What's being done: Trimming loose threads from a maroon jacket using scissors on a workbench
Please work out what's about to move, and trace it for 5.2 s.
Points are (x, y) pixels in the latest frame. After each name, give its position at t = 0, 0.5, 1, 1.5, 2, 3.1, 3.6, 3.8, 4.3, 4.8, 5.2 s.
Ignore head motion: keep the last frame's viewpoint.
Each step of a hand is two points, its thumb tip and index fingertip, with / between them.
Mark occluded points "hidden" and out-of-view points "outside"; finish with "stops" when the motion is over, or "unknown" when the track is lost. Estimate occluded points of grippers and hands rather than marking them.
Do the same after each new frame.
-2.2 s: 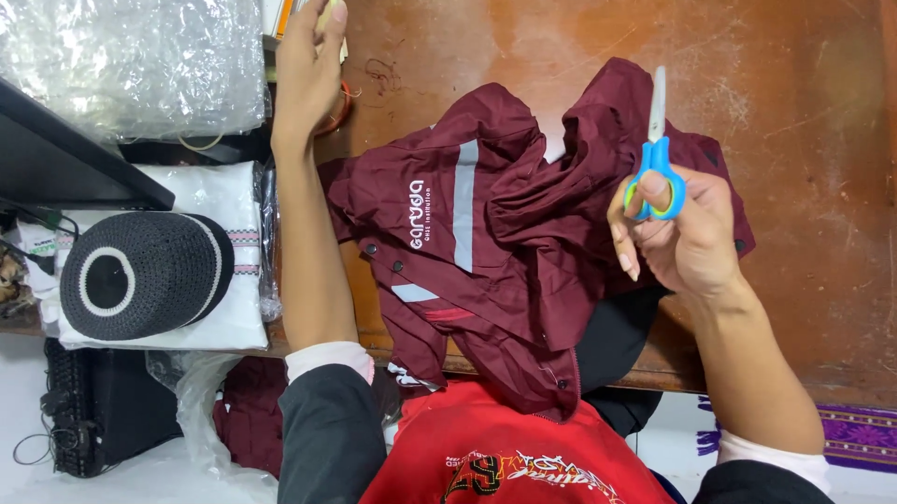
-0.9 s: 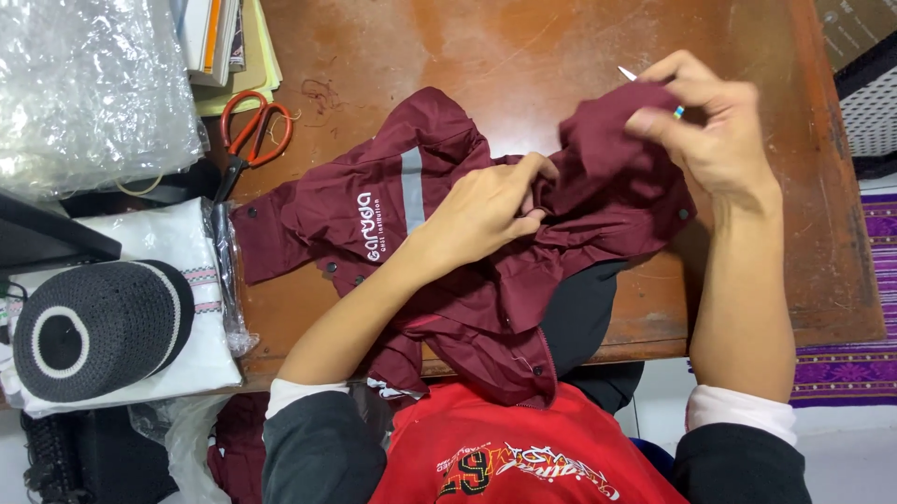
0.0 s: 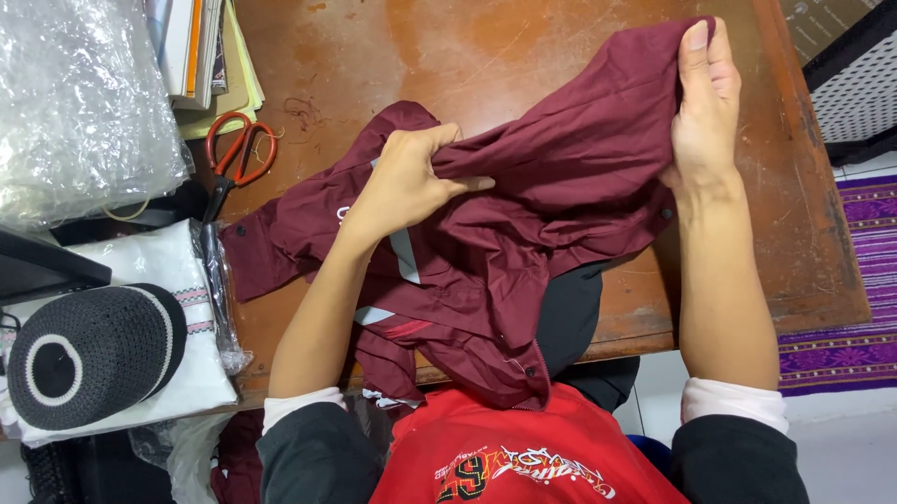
maroon jacket: (498, 231) (493, 212) (507, 216) (500, 207) (499, 210) (493, 230) (489, 223) (491, 215) (487, 220) (495, 227) (495, 232)
left hand: (497, 182)/(442, 173) (430, 108)/(431, 127) (545, 232)/(499, 187) (484, 252)/(496, 245) (468, 281)/(448, 251) (329, 210)/(294, 203) (277, 123)/(253, 170) (284, 126)/(266, 143) (278, 134)/(270, 153) (412, 294)/(397, 251) (336, 235)/(347, 219)
right hand: (698, 30)/(685, 47) (622, 151)/(649, 13) (605, 95)/(612, 55) (666, 57)/(693, 30) (696, 42)/(719, 20) unknown

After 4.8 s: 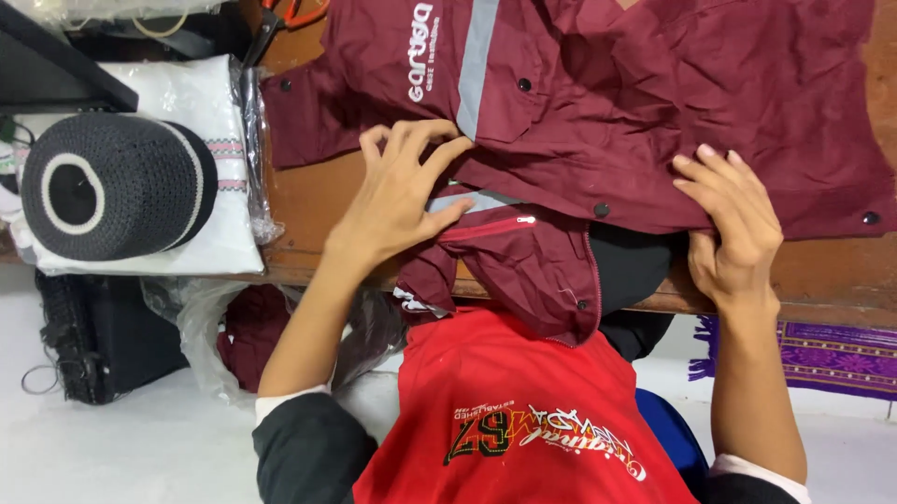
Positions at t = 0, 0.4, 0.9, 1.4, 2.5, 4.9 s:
maroon jacket: (589, 140) (594, 142) (607, 141) (574, 138) (566, 123) (587, 144)
left hand: (474, 199)/(469, 144) (406, 107)/(426, 87) (397, 71)/(389, 92) (382, 116)/(390, 107) (441, 152)/(420, 172) (496, 67)/(474, 53)
right hand: (717, 213)/(679, 185) (801, 141)/(793, 156) (732, 122)/(767, 164) (843, 191)/(848, 204) (728, 8)/(750, 8) (599, 20)/outside

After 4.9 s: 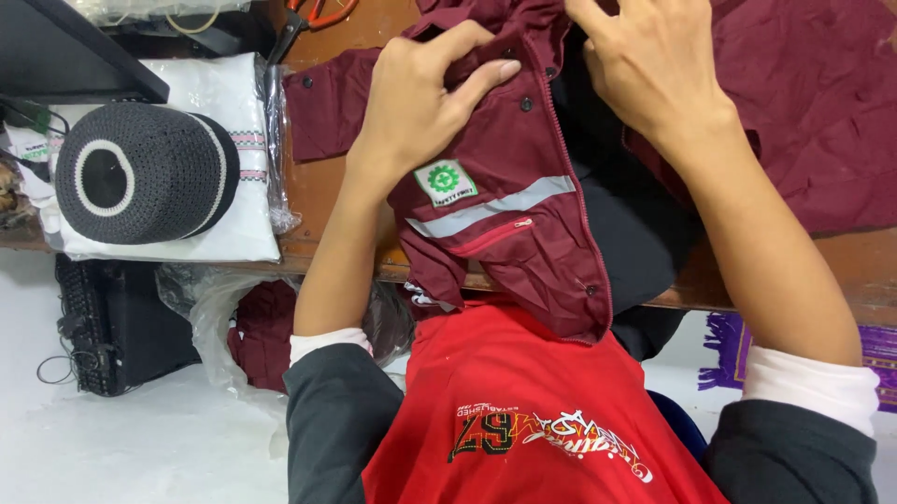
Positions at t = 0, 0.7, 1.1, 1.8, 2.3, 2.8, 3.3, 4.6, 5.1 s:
maroon jacket: (596, 140) (588, 148) (587, 139) (575, 123) (554, 115) (567, 131) (589, 96) (601, 88) (602, 100)
left hand: (511, 62)/(490, 49) (482, 63)/(452, 94) (482, 74)/(473, 74) (445, 107)/(450, 129) (462, 429)/(423, 438) (415, 430)/(459, 438) (487, 165)/(475, 134) (529, 132)/(522, 131) (527, 139)/(526, 133)

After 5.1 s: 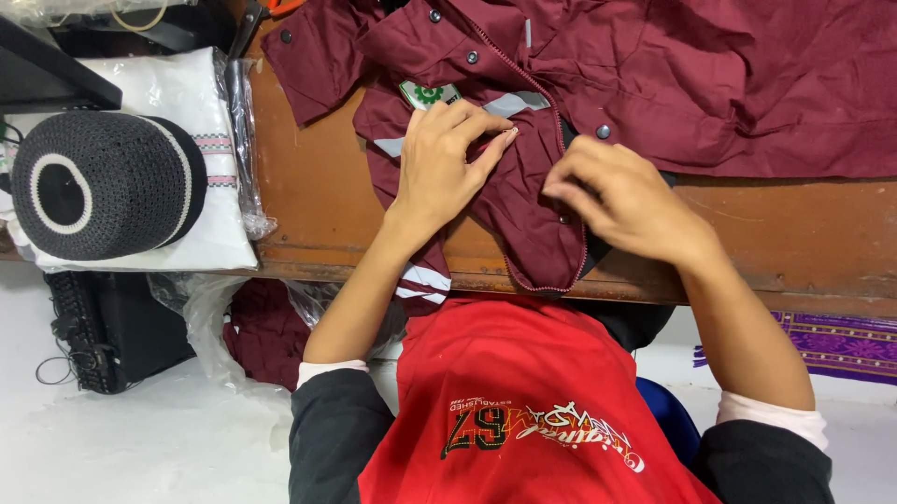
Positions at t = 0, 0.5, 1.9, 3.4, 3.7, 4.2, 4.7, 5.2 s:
maroon jacket: (589, 91) (580, 80) (563, 66) (574, 82) (573, 81) (578, 77) (567, 79) (565, 81)
left hand: (510, 134)/(509, 128) (543, 172)/(548, 160) (399, 15)/(391, 8) (495, 158)/(494, 151) (491, 160)/(490, 149) (478, 158)/(476, 155) (443, 146)/(429, 136) (443, 112)/(440, 111)
right hand: (553, 184)/(552, 184) (541, 142)/(539, 139) (513, 154)/(519, 114) (507, 141)/(512, 141) (514, 146)/(519, 113) (529, 115)/(543, 105) (519, 109)/(536, 98) (504, 148)/(527, 86)

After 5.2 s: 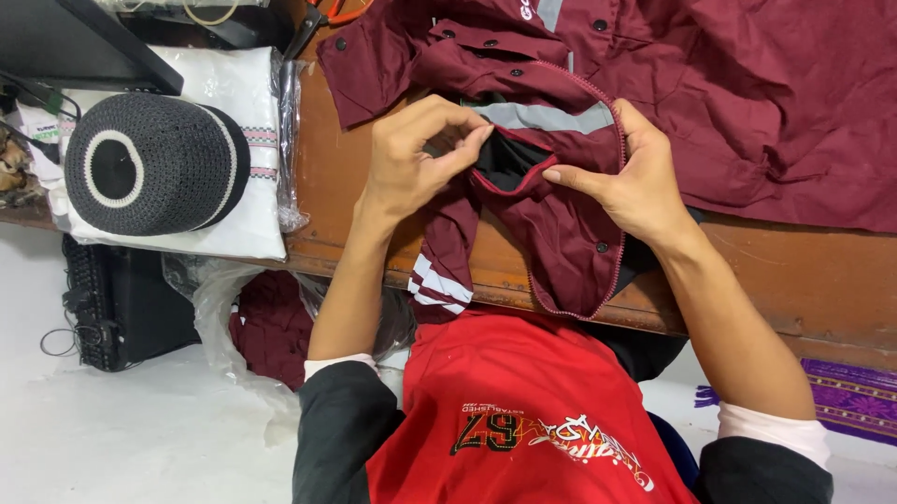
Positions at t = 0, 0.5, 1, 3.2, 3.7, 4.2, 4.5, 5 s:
blue-handled scissors: hidden hidden hidden hidden hidden (706, 135) (607, 173) (595, 198)
left hand: (489, 128)/(487, 127) (489, 129)/(485, 132) (497, 137)/(496, 135) (522, 165)/(526, 170) (522, 171)/(524, 172) (520, 173)/(515, 184) (518, 176)/(518, 183) (516, 182)/(518, 187)
right hand: (542, 168)/(571, 113) (544, 170)/(588, 101) (550, 151)/(556, 163) unknown

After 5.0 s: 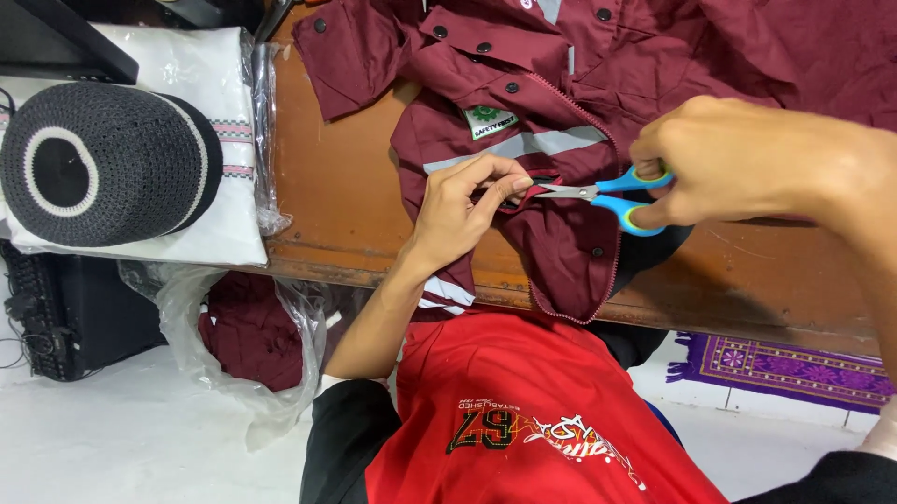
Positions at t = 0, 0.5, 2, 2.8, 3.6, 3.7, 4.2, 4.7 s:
maroon jacket: (603, 112) (599, 110) (605, 103) (593, 115) (596, 133) (597, 133) (599, 120) (594, 119)
blue-handled scissors: (603, 195) (586, 194) (676, 100) (548, 214) (555, 249) (558, 247) (584, 241) (588, 162)
left hand: (522, 179)/(523, 184) (519, 177)/(523, 186) outside (474, 203)/(470, 202) (474, 209)/(462, 228) (475, 208)/(460, 228) (482, 194)/(484, 185) (477, 178)/(487, 188)
right hand: (639, 223)/(692, 192) (622, 223)/(670, 196) (691, 129)/(704, 108) (552, 197)/(561, 199) (571, 226)/(585, 236) (575, 225)/(586, 235) (567, 206)/(580, 214) (555, 177)/(573, 174)

